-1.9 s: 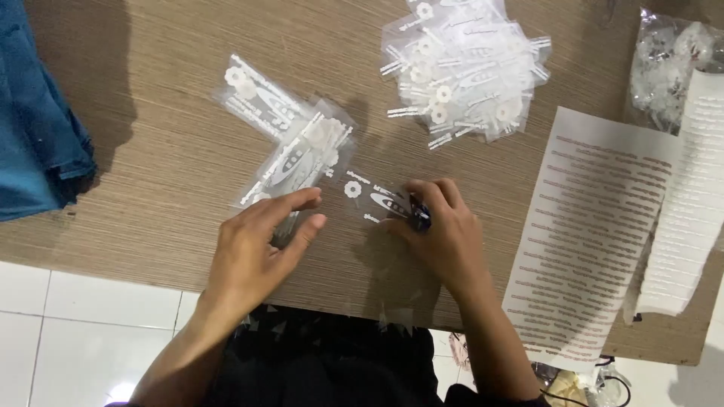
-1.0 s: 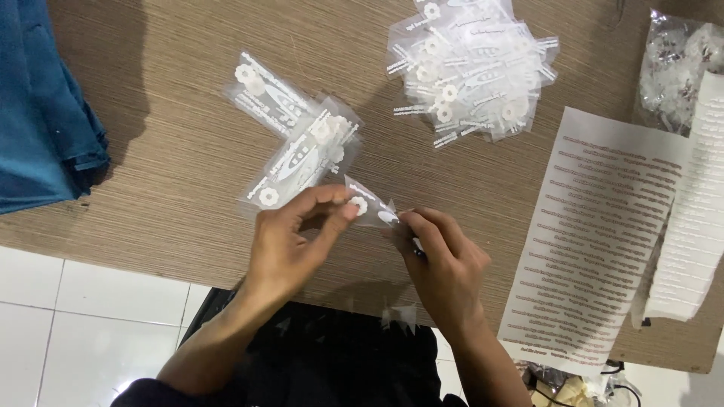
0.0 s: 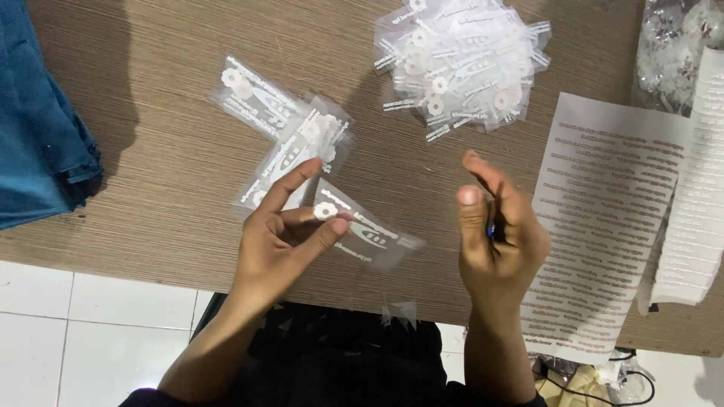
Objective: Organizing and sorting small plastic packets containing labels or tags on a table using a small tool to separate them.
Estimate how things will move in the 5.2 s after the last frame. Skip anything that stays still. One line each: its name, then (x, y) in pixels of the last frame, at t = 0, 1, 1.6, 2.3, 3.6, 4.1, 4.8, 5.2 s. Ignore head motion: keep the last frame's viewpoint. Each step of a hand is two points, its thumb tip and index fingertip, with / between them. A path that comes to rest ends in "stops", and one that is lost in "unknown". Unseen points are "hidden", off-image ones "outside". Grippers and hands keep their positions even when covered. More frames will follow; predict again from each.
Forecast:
clear plastic label with white print: (362, 230) (354, 262) (356, 263) (355, 268) (360, 277) stops
small thread snips with blue handle: (493, 226) (432, 248) (413, 244) (410, 244) (440, 241) (401, 248) stops
left hand: (344, 229)/(319, 164) (366, 252)/(374, 235) (370, 238)/(376, 229) (374, 243)/(377, 236) (372, 266)/(374, 252) (371, 253)/(374, 250) stops
right hand: (467, 190)/(476, 163) (392, 244)/(397, 253) (414, 246)/(401, 267) (412, 245)/(417, 273) (400, 258)/(401, 224) (408, 246)/(408, 276) stops

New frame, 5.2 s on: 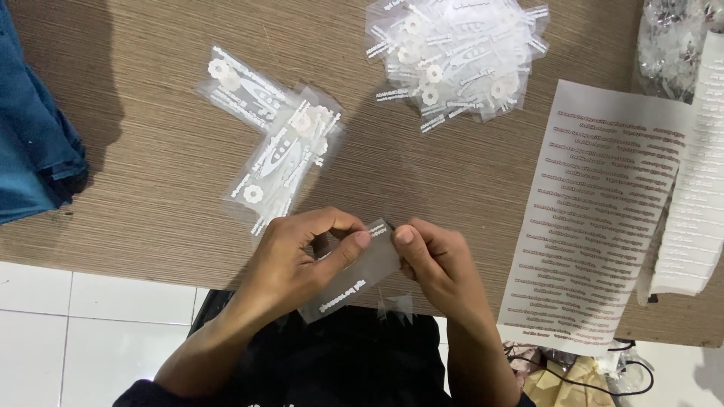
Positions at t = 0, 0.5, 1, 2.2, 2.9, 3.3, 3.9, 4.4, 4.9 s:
clear plastic label with white print: (348, 270) (424, 156) (458, 49) hidden hidden hidden hidden hidden hidden
clear plastic label with white print: (278, 158) (278, 158) (278, 158) (261, 166) (292, 228) (298, 247) (309, 247) (307, 257) (307, 260)
small thread snips with blue handle: (395, 232) (512, 154) (439, 115) (314, 155) (398, 210) (381, 217) (392, 224) (385, 224) (385, 221)
left hand: (369, 241)/(369, 244) (331, 242)/(331, 219) (255, 192)/(242, 175) (207, 220)/(183, 196) (291, 213)/(297, 193) (313, 222)/(319, 208) (314, 225)/(326, 218) (319, 228)/(330, 220) (326, 229)/(336, 221)
right hand: (400, 232)/(406, 267) (480, 143)/(485, 156) (400, 104)/(430, 92) (274, 169)/(290, 123) (349, 216)/(352, 188) (383, 215)/(372, 243) (393, 222)/(398, 258) (382, 225)/(396, 261) (386, 217)/(400, 258)

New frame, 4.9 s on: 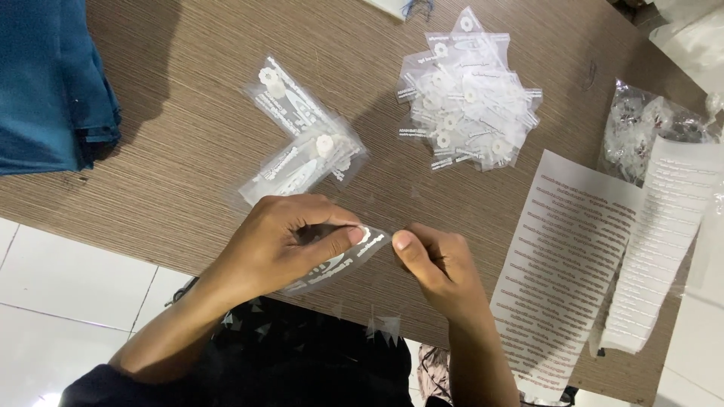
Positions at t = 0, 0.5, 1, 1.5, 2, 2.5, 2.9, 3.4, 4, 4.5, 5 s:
clear plastic label with white print: (334, 258) (385, 222) (317, 218) (347, 262) (346, 273) (346, 276) (345, 277) (454, 195) (477, 120) hidden hidden
small thread snips with blue handle: (397, 239) (459, 209) (419, 239) (435, 239) (405, 243) (402, 240) (404, 241) (538, 184) (472, 171) (339, 172) (333, 163)
left hand: (355, 233)/(364, 228) (358, 257)/(368, 246) (263, 190)/(218, 102) (359, 241)/(365, 236) (367, 244)/(372, 242) (370, 244)/(376, 247) (370, 247)/(376, 245) (336, 246)/(339, 229) (234, 141)/(251, 142) (228, 150)/(216, 128) (267, 157)/(258, 137)
right hand: (400, 235)/(404, 275) (427, 192)/(415, 203) (386, 238)/(374, 232) (456, 227)/(411, 240) (406, 241)/(403, 274) (403, 240)/(412, 276) (410, 239)/(403, 267) (513, 172)/(504, 190) (456, 147)/(451, 157) (307, 190)/(333, 139) (315, 171)/(335, 138)

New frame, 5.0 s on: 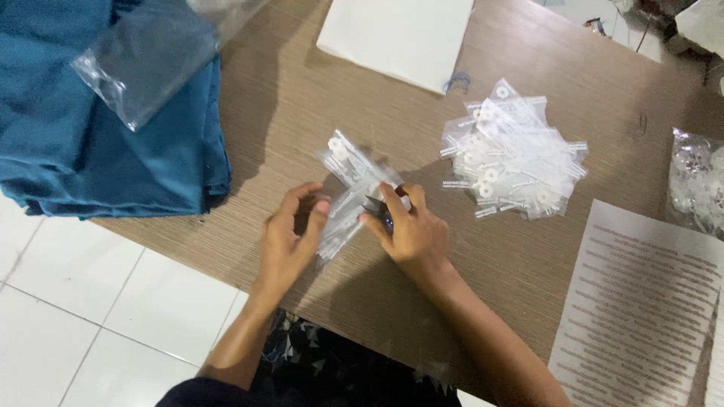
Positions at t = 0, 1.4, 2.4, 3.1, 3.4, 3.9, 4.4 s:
clear plastic label with white print: (353, 215) (463, 232) (465, 224) (447, 213) (454, 217) (457, 211) (463, 217)
small thread snips with blue handle: (381, 211) (521, 228) (527, 236) (519, 251) (523, 237) (534, 213) (510, 211)
left hand: (328, 204)/(322, 189) (431, 226)/(438, 219) (449, 244)/(454, 237) (435, 214)/(439, 200) (446, 220)/(451, 198) (441, 204)/(451, 200) (441, 201)/(455, 210)
right hand: (366, 218)/(384, 190) (479, 223)/(511, 186) (500, 219)/(491, 217) (477, 238)/(479, 237) (485, 229)/(495, 220) (504, 202)/(502, 214) (484, 198)/(485, 204)

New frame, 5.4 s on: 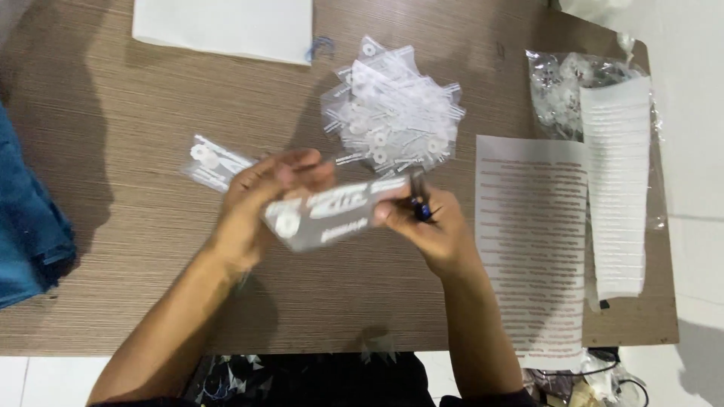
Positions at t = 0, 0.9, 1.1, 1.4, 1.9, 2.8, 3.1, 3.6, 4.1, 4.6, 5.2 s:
clear plastic label with white print: (336, 210) (324, 272) (323, 275) (323, 276) (324, 277) (389, 227) (377, 232) (358, 244) (339, 265) (328, 277) (325, 284)
small thread snips with blue handle: (420, 198) (387, 243) (381, 244) (381, 245) (381, 245) (458, 235) (463, 229) (440, 234) (390, 252) (390, 241) (384, 246)
left hand: (290, 168)/(314, 156) (356, 233)/(363, 238) (358, 239)/(364, 243) (360, 241)/(364, 246) (361, 245)/(367, 249) (347, 227)/(356, 208) (348, 224)/(358, 226) (351, 235)/(354, 225) (351, 230)/(358, 227) (356, 245)/(361, 249) (356, 252)/(358, 256)
right hand: (376, 210)/(375, 210) (390, 235)/(374, 255) (384, 240)/(369, 260) (385, 241)/(375, 268) (383, 241)/(375, 269) (445, 226)/(435, 220) (427, 225)/(428, 216) (415, 226)/(406, 223) (351, 249)/(352, 246) (396, 238)/(384, 265) (389, 242)/(390, 277)

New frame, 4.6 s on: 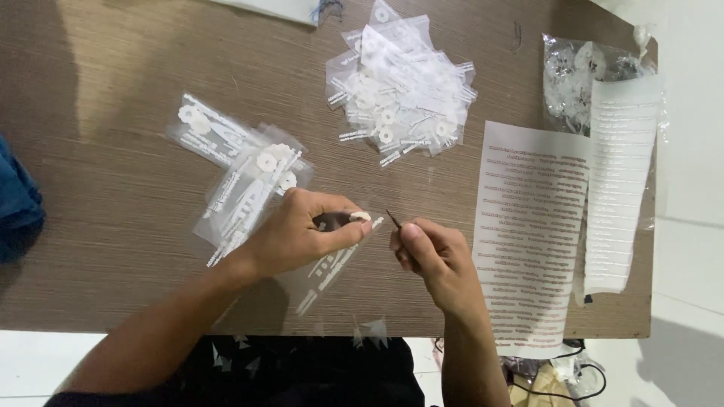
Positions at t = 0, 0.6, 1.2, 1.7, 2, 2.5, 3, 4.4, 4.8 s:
clear plastic label with white print: (330, 260) (325, 267) (324, 268) (381, 158) (413, 107) hidden hidden hidden hidden
small thread snips with blue handle: (398, 226) (391, 231) (391, 232) (464, 165) (478, 127) (306, 269) hidden (366, 388) (379, 352)
left hand: (363, 229)/(367, 233) (360, 235)/(362, 239) (363, 238)/(361, 241) (330, 169)/(329, 142) (269, 107)/(273, 91) (289, 120)/(289, 96) (343, 187)/(353, 151) (309, 404)/(326, 335) outside/(299, 394)
right hand: (405, 224)/(389, 251) (397, 227)/(394, 263) (396, 227)/(393, 261) (436, 153)/(432, 180) (466, 115)/(458, 127) (312, 258)/(294, 230) (420, 188)/(425, 164) (393, 377)/(362, 346) (374, 349)/(371, 330)

